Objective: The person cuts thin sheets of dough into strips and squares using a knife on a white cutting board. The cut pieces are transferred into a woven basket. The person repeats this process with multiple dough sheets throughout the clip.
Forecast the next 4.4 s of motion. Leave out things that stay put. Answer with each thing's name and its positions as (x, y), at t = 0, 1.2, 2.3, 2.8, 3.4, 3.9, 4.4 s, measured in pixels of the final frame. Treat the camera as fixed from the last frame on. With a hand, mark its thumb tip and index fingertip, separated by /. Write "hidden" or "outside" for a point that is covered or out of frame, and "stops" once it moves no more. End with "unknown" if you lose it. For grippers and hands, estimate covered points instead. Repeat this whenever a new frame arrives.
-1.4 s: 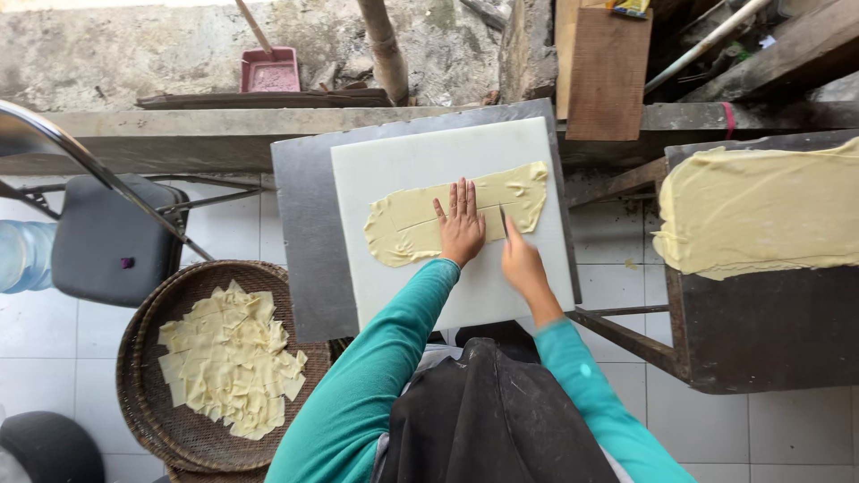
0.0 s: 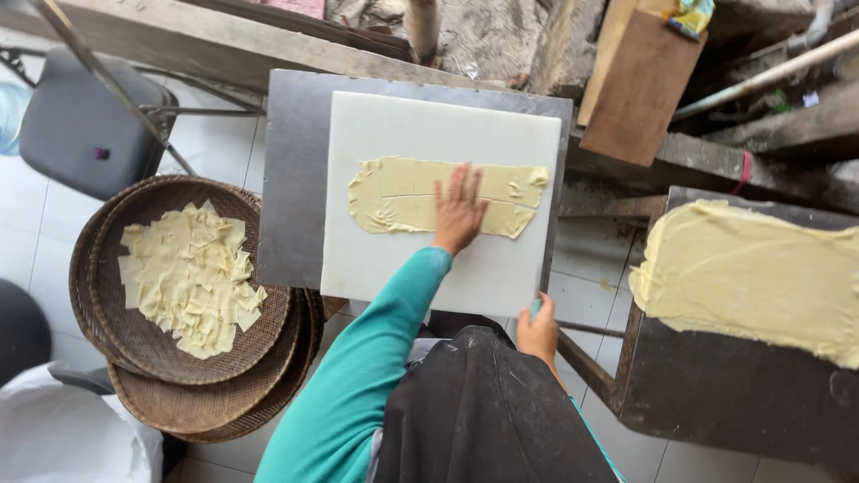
small knife with teal handle: (537, 306) (260, 175) (530, 247) outside (786, 213) (718, 200) (699, 195)
white cutting board: (440, 204) (263, 266) (409, 189) (406, 199) stops
thin dough sheet: (446, 197) (252, 254) hidden hidden hidden hidden hidden
left hand: (484, 201)/(474, 170) (233, 405)/(244, 399) (288, 224)/(288, 226) (438, 255)/(429, 239) (650, 213)/(645, 193) (662, 221)/(667, 216) (660, 226)/(668, 198)
right hand: (527, 309)/(541, 293) (265, 198)/(286, 195) (526, 252)/(533, 249) (832, 334)/(854, 335) (767, 222)/(787, 204) (701, 216)/(714, 192) (691, 209)/(696, 205)

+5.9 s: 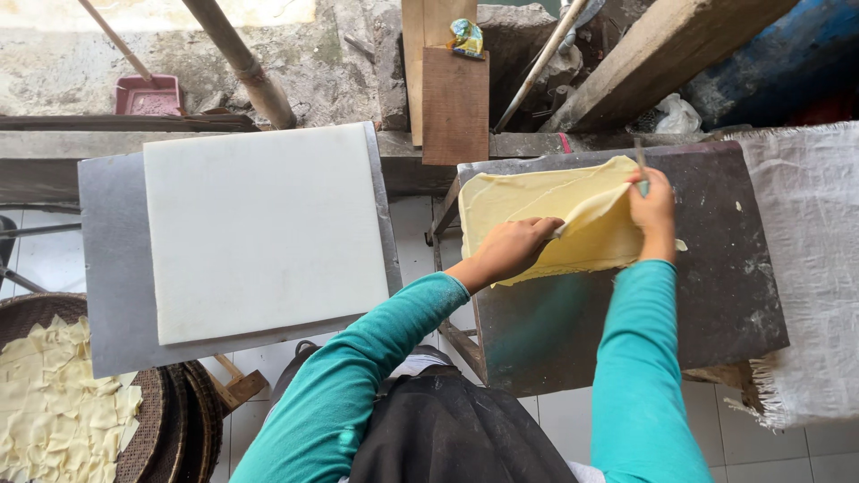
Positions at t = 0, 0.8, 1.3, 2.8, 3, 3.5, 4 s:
small knife with teal handle: (643, 172) (513, 191) (341, 254) (314, 194) (220, 230) (335, 217) (227, 250)
thin dough sheet: (588, 221) (286, 253) (224, 199) (232, 221) (242, 223) stops
left hand: (547, 239)/(560, 223) (164, 174)/(184, 170) (175, 227)/(184, 222) (197, 249)/(180, 224) (196, 258)/(168, 212) (198, 259)/(186, 213) (205, 281)/(192, 221)
right hand: (630, 181)/(631, 177) (482, 199)/(483, 201) (337, 249)/(340, 249) (312, 205)/(317, 195) (226, 234)/(216, 231) (339, 211)/(335, 215) (234, 253)/(225, 251)

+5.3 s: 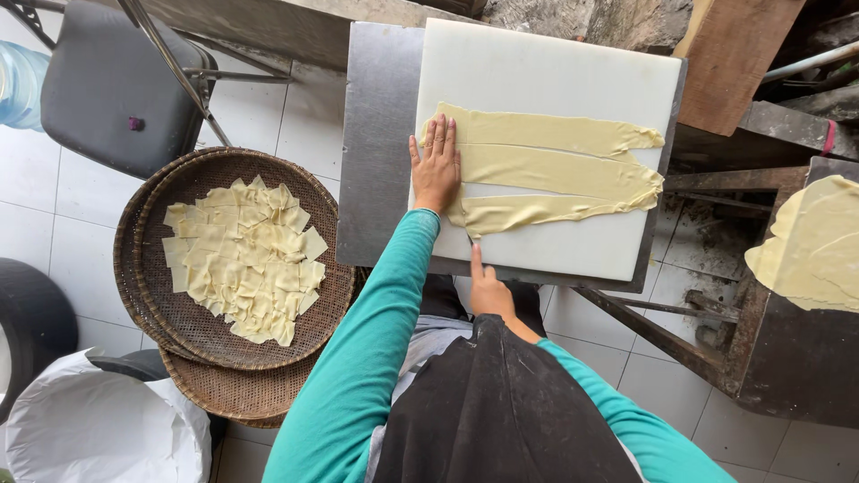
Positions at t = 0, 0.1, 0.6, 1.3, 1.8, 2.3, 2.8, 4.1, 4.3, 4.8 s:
small knife with teal handle: (474, 244) (477, 250) (504, 171) (551, 160) (601, 126) (637, 160) (652, 127) (603, 125) (593, 149) (627, 117)
thin dough sheet: (544, 168) (544, 168) (544, 168) (544, 168) (544, 168) (544, 168) (553, 153) stops
left hand: (455, 150)/(450, 119) (457, 153)/(451, 122) (496, 170)/(492, 137) (537, 166)/(535, 133) (577, 160)/(578, 124) (586, 133)/(601, 91) (613, 168)/(640, 142) (579, 150)/(583, 115) (582, 148)/(586, 115) (603, 152)/(609, 118)
right hand: (480, 283)/(477, 243) (484, 281)/(479, 249) (505, 198)/(512, 165) (547, 192)/(557, 159) (602, 145)/(609, 118) (613, 169)/(639, 153) (641, 150)/(646, 145) (597, 150)/(614, 121) (585, 176)/(600, 148) (627, 141)/(636, 111)

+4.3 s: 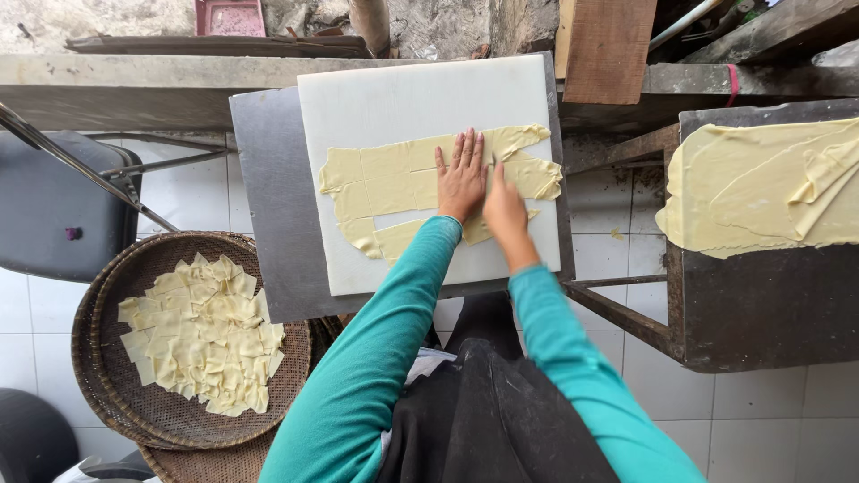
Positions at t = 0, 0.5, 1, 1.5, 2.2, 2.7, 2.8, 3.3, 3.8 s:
small knife with teal handle: (494, 165) (517, 130) (568, 221) (572, 236) (305, 201) (289, 217) (366, 219) (561, 249) outside
white cutting board: (429, 174) (429, 174) (429, 174) (443, 183) (219, 337) (254, 343) (272, 339) (424, 204) (451, 187)
thin dough sheet: (436, 188) (436, 188) (436, 188) (443, 200) (197, 372) hidden hidden hidden hidden
thin tapered dough sheet: (774, 185) (774, 185) (774, 185) (774, 185) (774, 185) (774, 185) (774, 185) (774, 185) (803, 167)
left hand: (484, 166)/(478, 136) (505, 165)/(502, 134) (470, 158)/(454, 130) (347, 250)/(336, 251) (240, 470)/(252, 455) (283, 456)/(298, 451) (274, 468)/(290, 453) (320, 285)/(318, 280) (485, 219)/(483, 202)
right hand: (493, 192)/(500, 162) (522, 152)/(524, 122) (548, 240)/(568, 223) (550, 239)/(562, 238) (291, 221)/(297, 216) (279, 236)/(295, 235) (353, 237)/(358, 235) (550, 250)/(560, 237) (808, 162)/outside

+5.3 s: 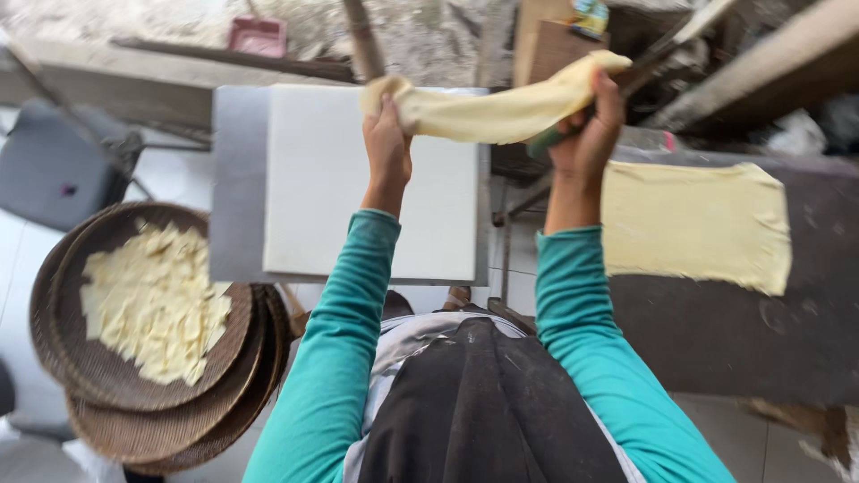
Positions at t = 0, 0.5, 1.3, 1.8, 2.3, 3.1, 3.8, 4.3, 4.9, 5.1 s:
small knife with teal handle: (577, 123) (456, 258) (430, 209) (331, 184) (349, 173) (373, 277) (462, 192) (414, 173) (420, 229) (411, 230)
thin tapered dough sheet: (494, 111) (402, 204) (390, 205) stops
left hand: (384, 99)/(398, 87) (315, 198)/(318, 197) (313, 215)/(300, 190) (323, 218)/(313, 192) (338, 216)/(329, 187) (368, 207)/(360, 178) (384, 201)/(374, 171) (398, 193)/(399, 165) (396, 234)/(393, 187) (393, 246)/(390, 193)
right hand: (605, 68)/(589, 81) (447, 239)/(458, 238) (445, 210)/(429, 206) (334, 205)/(339, 178) (350, 198)/(356, 174) (375, 301)/(375, 265) (463, 191)/(450, 189) (415, 186)/(424, 163) (422, 235)/(409, 219) (417, 233)/(399, 223)

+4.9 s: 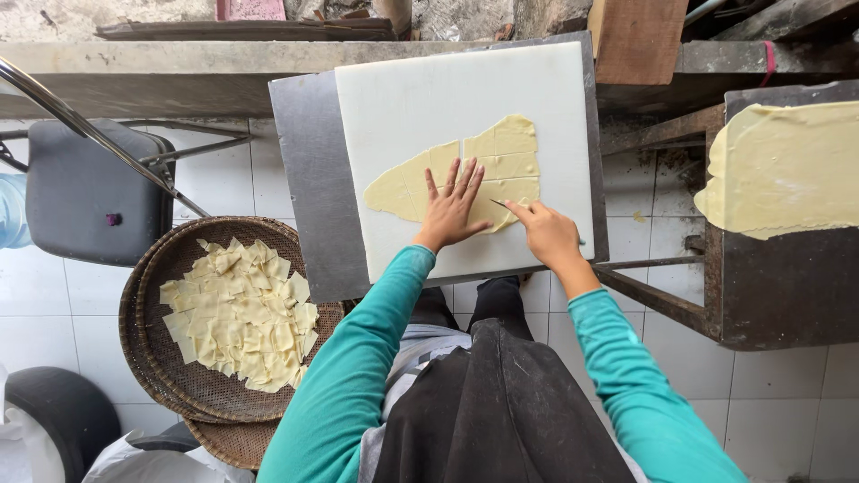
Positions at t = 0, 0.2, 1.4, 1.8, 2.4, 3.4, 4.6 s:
small knife with teal handle: (521, 212) (509, 214) (596, 222) (572, 186) (529, 122) (485, 158) hidden
white cutting board: (466, 161) (466, 161) (465, 158) (458, 153) (400, 243) (352, 244) (385, 147)
thin tapered dough sheet: (463, 176) (463, 176) (459, 174) (457, 175) (390, 241) hidden hidden
round woven basket: (240, 321) (240, 321) (240, 321) (240, 321) (240, 321) (240, 321) (260, 297)
left hand: (487, 218)/(475, 166) (486, 232)/(473, 174) (391, 222)/(349, 213) (384, 234)/(352, 245) (346, 374)/(362, 363) (333, 366)/(327, 356) (326, 370)/(337, 393)
right hand: (524, 219)/(506, 202) (517, 216)/(493, 207) (577, 233)/(594, 228) (561, 194)/(585, 183) (520, 150)/(512, 141) (468, 176)/(462, 170) (344, 305)/(344, 283)

